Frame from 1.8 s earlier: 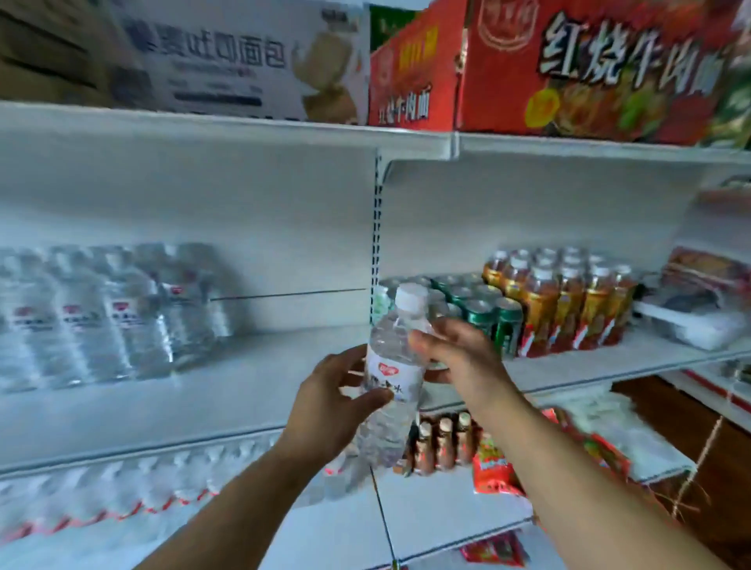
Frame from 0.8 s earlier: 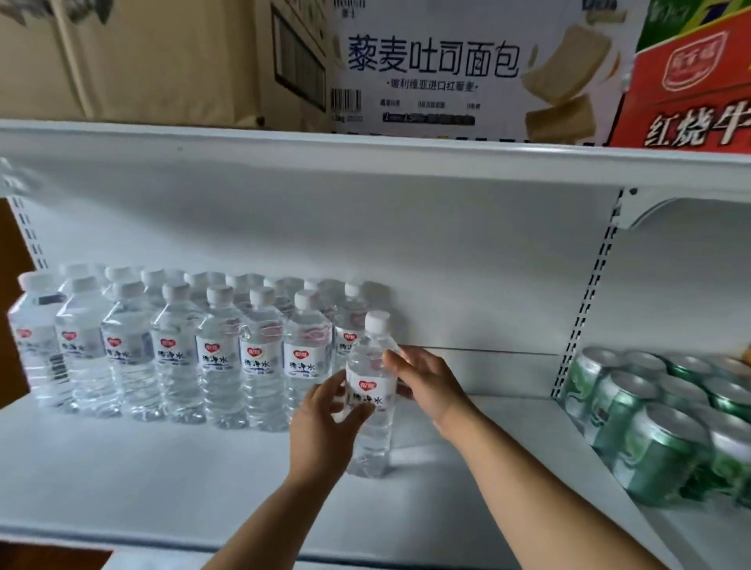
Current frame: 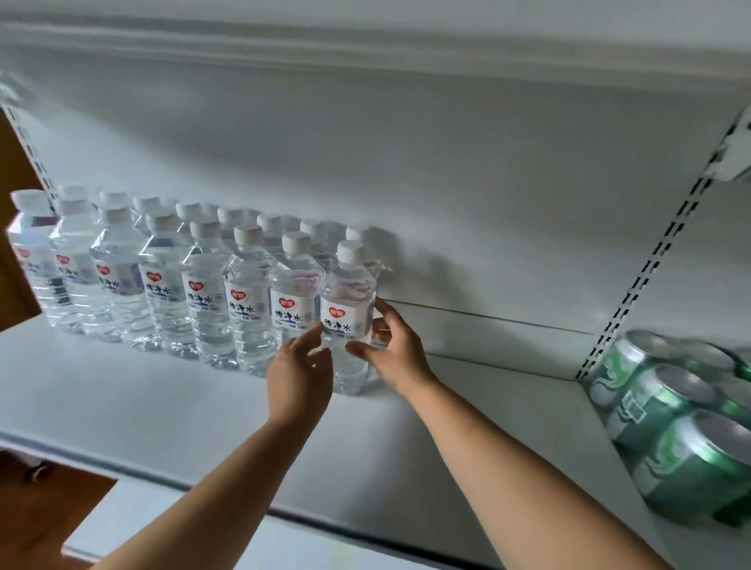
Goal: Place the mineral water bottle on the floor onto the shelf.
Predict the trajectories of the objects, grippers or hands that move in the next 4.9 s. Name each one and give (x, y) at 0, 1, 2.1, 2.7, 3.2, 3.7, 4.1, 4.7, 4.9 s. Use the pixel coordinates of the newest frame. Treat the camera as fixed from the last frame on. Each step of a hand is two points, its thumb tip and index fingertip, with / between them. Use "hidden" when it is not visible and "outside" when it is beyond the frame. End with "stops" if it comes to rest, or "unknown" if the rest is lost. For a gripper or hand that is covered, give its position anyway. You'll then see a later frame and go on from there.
clear water bottle with white cap: hidden hidden outside outside hidden hidden (411, 370) (412, 301) (411, 291)
left hand: (321, 348)/(320, 323) outside outside outside outside outside/(583, 498) (405, 372)/(391, 327) (404, 357)/(391, 321) (403, 353)/(383, 314)
right hand: (345, 348)/(369, 298) outside outside outside outside (664, 533)/(699, 490) (417, 329)/(442, 314) (405, 298)/(425, 288) (398, 291)/(415, 280)

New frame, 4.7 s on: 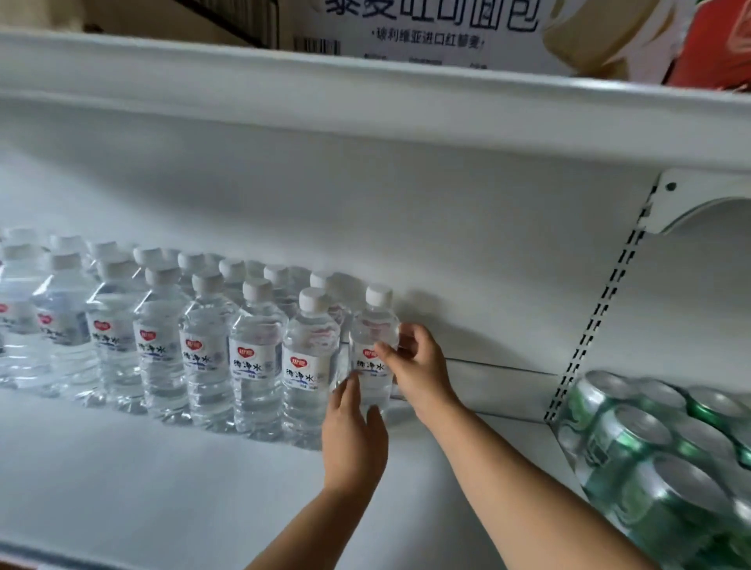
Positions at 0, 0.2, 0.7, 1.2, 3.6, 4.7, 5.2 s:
clear water bottle with white cap: hidden hidden hidden hidden hidden (499, 548) (418, 422)
left hand: (369, 406)/(356, 367) (369, 401)/(349, 360) (376, 411)/(356, 370) outside unknown
right hand: (370, 344)/(389, 333) (363, 336)/(380, 324) (375, 338)/(396, 320) outside unknown

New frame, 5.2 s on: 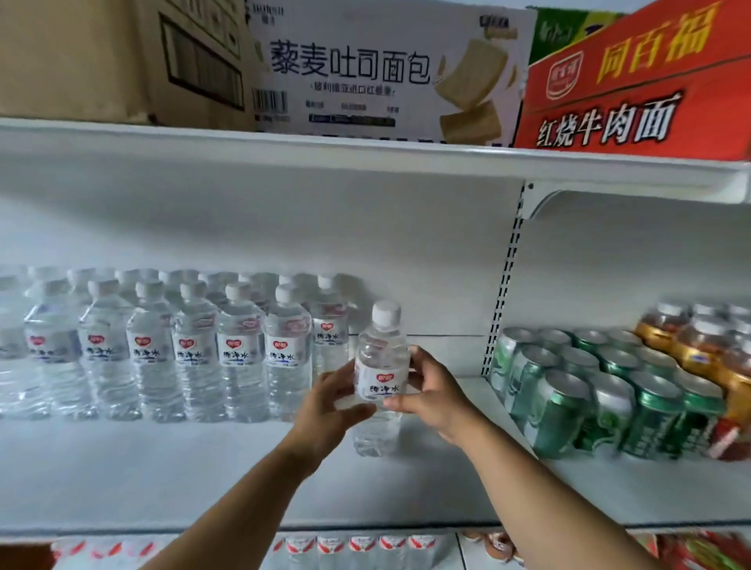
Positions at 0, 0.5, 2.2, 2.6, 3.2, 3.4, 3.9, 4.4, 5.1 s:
clear water bottle with white cap: (380, 378) (336, 354) hidden hidden hidden hidden hidden (327, 351) (327, 351)
clear water bottle with white cap: hidden hidden outside outside outside outside outside (622, 532) (386, 359)
left hand: (379, 411)/(371, 368) (322, 376)/(316, 355) unknown
right hand: (383, 408)/(387, 359) (334, 378)/(348, 338) unknown

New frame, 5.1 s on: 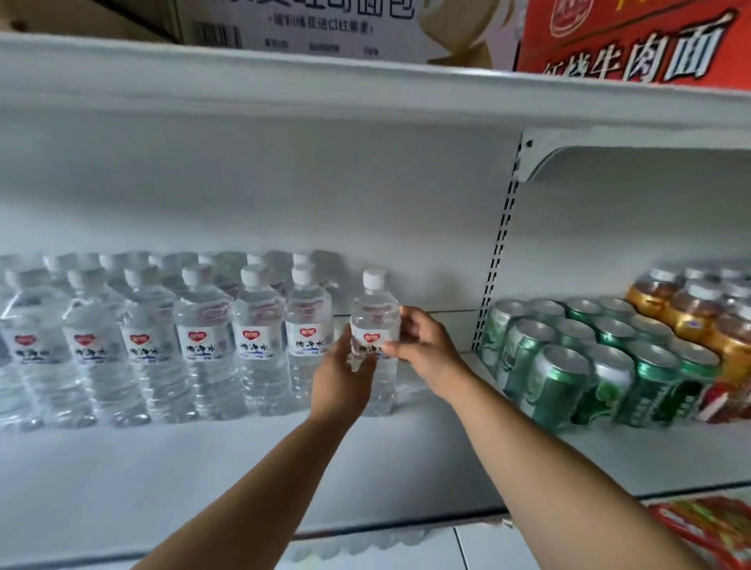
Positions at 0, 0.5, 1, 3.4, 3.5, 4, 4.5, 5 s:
clear water bottle with white cap: (374, 343) (354, 316) (347, 303) stops
clear water bottle with white cap: hidden hidden hidden outside outside outside outside (457, 395)
left hand: (378, 353)/(359, 320) (375, 365)/(338, 337) (393, 375)/(359, 346) outside outside outside outside (483, 417)/(457, 386)
right hand: (383, 353)/(387, 317) (357, 321)/(363, 291) (370, 324)/(383, 305) outside outside outside outside (467, 452)/(484, 367)

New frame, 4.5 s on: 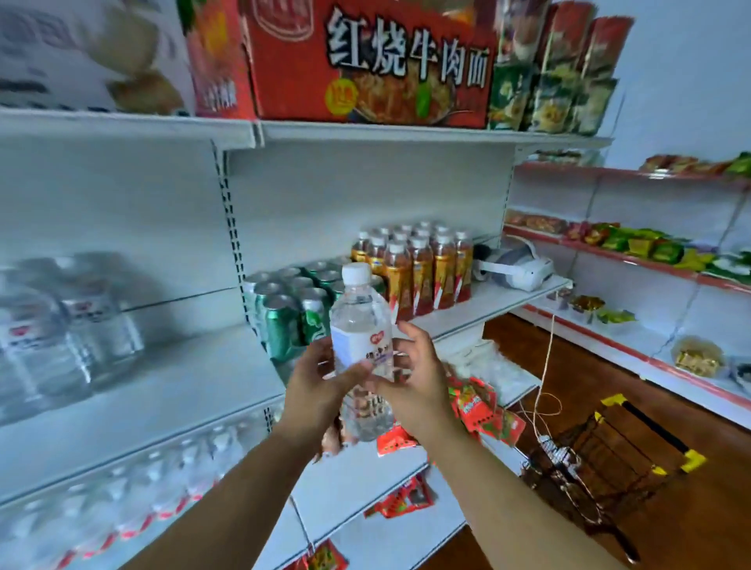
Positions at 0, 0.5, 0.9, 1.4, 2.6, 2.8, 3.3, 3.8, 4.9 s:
clear water bottle with white cap: (363, 353) (147, 338) (102, 330) (89, 323) hidden hidden hidden hidden (91, 325)
clear water bottle with white cap: outside outside outside outside outside outside outside (524, 525) (337, 335)
left hand: (375, 364)/(357, 344) (139, 340)/(135, 329) (87, 351)/(75, 329) (86, 353)/(68, 335) unknown
right hand: (355, 385)/(388, 327) (160, 376)/(164, 312) (111, 366)/(118, 313) (96, 361)/(110, 305) outside unknown

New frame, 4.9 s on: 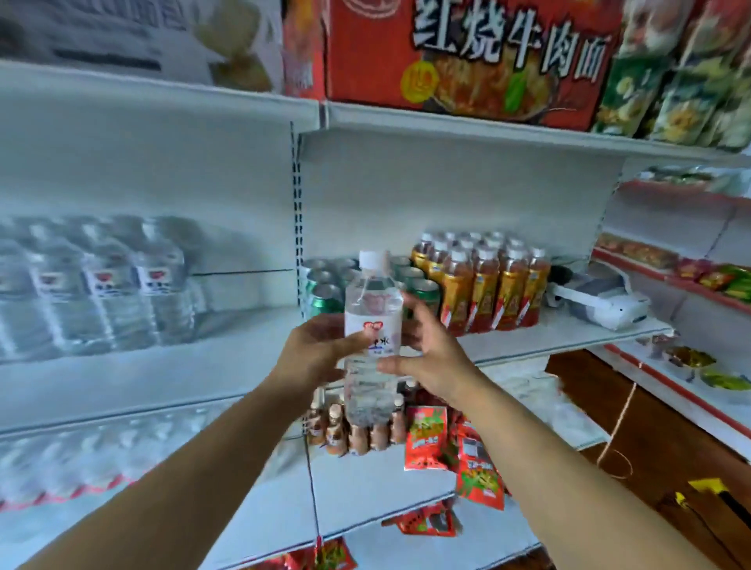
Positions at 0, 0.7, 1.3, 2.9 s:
clear water bottle with white cap: (372, 338) (212, 288) (203, 270) hidden
left hand: (374, 336)/(372, 328) (203, 297)/(196, 285) (216, 315)/(193, 290) unknown
right hand: (372, 367)/(389, 296) (214, 312)/(234, 267) (207, 292)/(219, 251) outside

